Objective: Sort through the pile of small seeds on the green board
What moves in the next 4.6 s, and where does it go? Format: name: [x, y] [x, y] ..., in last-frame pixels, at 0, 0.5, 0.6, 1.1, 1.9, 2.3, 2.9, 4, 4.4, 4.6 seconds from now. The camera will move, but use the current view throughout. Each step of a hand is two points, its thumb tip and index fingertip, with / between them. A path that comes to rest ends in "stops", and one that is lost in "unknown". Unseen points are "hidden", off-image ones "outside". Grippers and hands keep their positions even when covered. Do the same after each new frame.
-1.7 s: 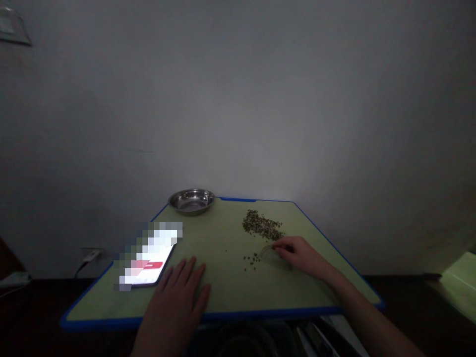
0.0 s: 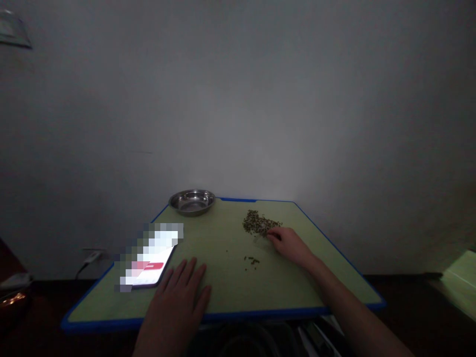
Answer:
clear plastic protractor: [266, 240] [256, 244] [250, 241] [225, 247] [265, 251] [272, 266] [251, 293] [252, 295] [223, 281] [228, 298]
left hand: [207, 288]/[207, 267] [207, 289]/[206, 268] [207, 289]/[206, 267] [206, 289]/[206, 268] [206, 289]/[207, 268] [207, 289]/[207, 267] [207, 289]/[207, 269] [206, 290]/[206, 269] [189, 284]/[196, 267] [189, 284]/[196, 268]
right hand: [270, 237]/[265, 240] [260, 237]/[256, 240] [254, 234]/[250, 237] [227, 237]/[220, 239] [270, 243]/[265, 247] [277, 256]/[274, 261] [253, 279]/[252, 283] [255, 284]/[253, 288] [231, 279]/[225, 280] [240, 297]/[234, 305]

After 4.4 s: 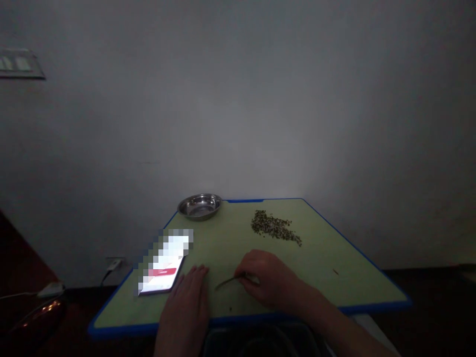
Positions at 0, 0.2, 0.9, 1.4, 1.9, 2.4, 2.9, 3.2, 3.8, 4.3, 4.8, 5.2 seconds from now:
clear plastic protractor: [234, 284] [240, 300] [261, 306] [275, 283] [291, 269] [290, 268] [289, 269] [288, 271] [292, 239] [278, 233] [278, 219] [277, 225]
left hand: [201, 287]/[208, 270] [202, 287]/[208, 271] [205, 288]/[209, 273] [207, 285]/[213, 272] [223, 268]/[222, 257] [222, 270]/[219, 257] [222, 272]/[221, 259] stops
right hand: [242, 280]/[237, 282] [252, 299]/[247, 306] [268, 302]/[261, 309] [281, 278]/[275, 277] [298, 269]/[303, 280] [296, 268]/[299, 278] [297, 272]/[297, 279] [297, 273]/[297, 279] [296, 245]/[292, 247] [279, 231]/[278, 235] [282, 217]/[281, 219] [280, 224]/[277, 225]

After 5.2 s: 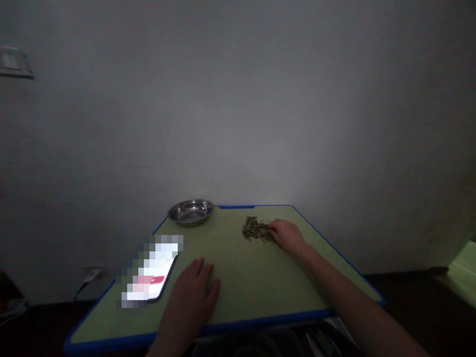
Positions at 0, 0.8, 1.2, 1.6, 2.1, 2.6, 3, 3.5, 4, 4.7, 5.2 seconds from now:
clear plastic protractor: [268, 232] [284, 248] [284, 252] [278, 253] [272, 259] [287, 260] [297, 271] [287, 271] [280, 265] [263, 254] [247, 258]
right hand: [270, 231]/[267, 231] [288, 245]/[286, 249] [288, 251]/[286, 255] [283, 251]/[282, 256] [277, 254]/[276, 258] [291, 256]/[294, 262] [301, 265]/[307, 274] [292, 266]/[294, 272] [285, 259]/[285, 263] [268, 249]/[269, 253] [249, 251]/[248, 253]

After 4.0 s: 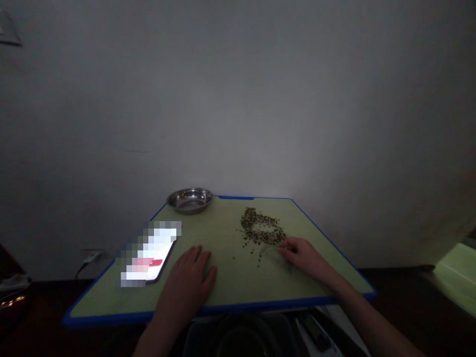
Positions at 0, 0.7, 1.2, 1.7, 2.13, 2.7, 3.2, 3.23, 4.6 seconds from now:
clear plastic protractor: [276, 255] [260, 244] [244, 247] [230, 254] [245, 252] [248, 265] [247, 286] [247, 287] [270, 282]
right hand: [281, 249]/[281, 254] [265, 240]/[266, 244] [246, 241]/[245, 242] [232, 245]/[228, 245] [247, 247]/[243, 247] [249, 259]/[249, 261] [249, 278]/[248, 279] [249, 279]/[248, 280] [272, 276]/[276, 283]

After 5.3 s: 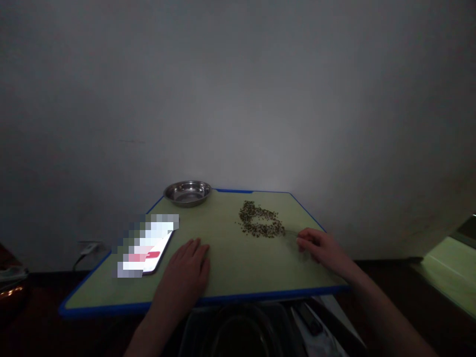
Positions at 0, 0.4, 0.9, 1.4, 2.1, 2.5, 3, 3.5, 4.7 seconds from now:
clear plastic protractor: [296, 242] [250, 235] [265, 208] [282, 210] [262, 214] [254, 200] [251, 219] [259, 222] [256, 235]
pile of small seeds: [260, 220] [260, 220] [260, 220] [260, 220] [254, 214] [253, 217] [246, 213] [250, 219] [256, 218]
right hand: [294, 240]/[296, 245] [255, 231]/[256, 234] [270, 206]/[268, 207] [287, 207]/[283, 207] [265, 211]/[261, 211] [261, 200]/[259, 201] [254, 217]/[252, 219] [264, 223]/[260, 224] [262, 231]/[258, 232]

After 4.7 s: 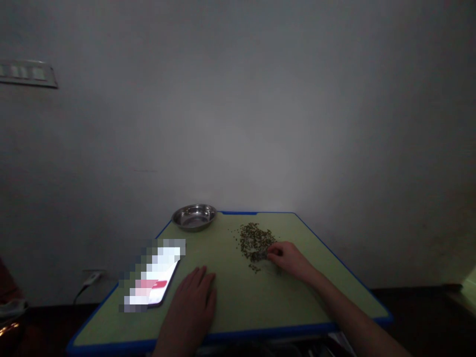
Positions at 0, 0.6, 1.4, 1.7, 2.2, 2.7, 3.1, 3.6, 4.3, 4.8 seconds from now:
clear plastic protractor: [264, 260] [251, 265] [253, 305] [253, 313] [258, 310] [295, 273] [289, 280] [294, 264] [290, 264] [278, 255]
right hand: [270, 255]/[266, 256] [256, 257]/[252, 259] [255, 293]/[250, 296] [257, 302]/[252, 306] [265, 294]/[261, 297] [301, 262]/[299, 271] [293, 272]/[290, 275] [297, 258]/[299, 269] [297, 260]/[296, 265] [285, 251]/[285, 255]

